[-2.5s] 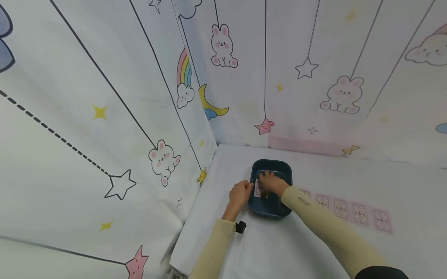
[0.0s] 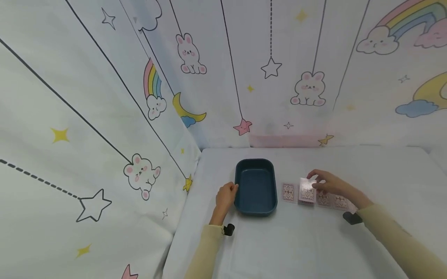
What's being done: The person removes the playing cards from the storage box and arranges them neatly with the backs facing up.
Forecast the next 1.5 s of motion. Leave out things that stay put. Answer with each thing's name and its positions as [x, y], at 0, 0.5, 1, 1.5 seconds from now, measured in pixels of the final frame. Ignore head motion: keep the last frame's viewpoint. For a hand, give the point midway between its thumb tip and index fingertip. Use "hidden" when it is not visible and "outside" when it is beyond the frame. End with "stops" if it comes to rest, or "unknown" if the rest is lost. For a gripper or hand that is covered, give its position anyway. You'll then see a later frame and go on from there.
pink-backed playing card: [307, 190] [331, 198] [349, 202] [368, 206]
right hand: [312, 183] [336, 190] [354, 193] [369, 195]

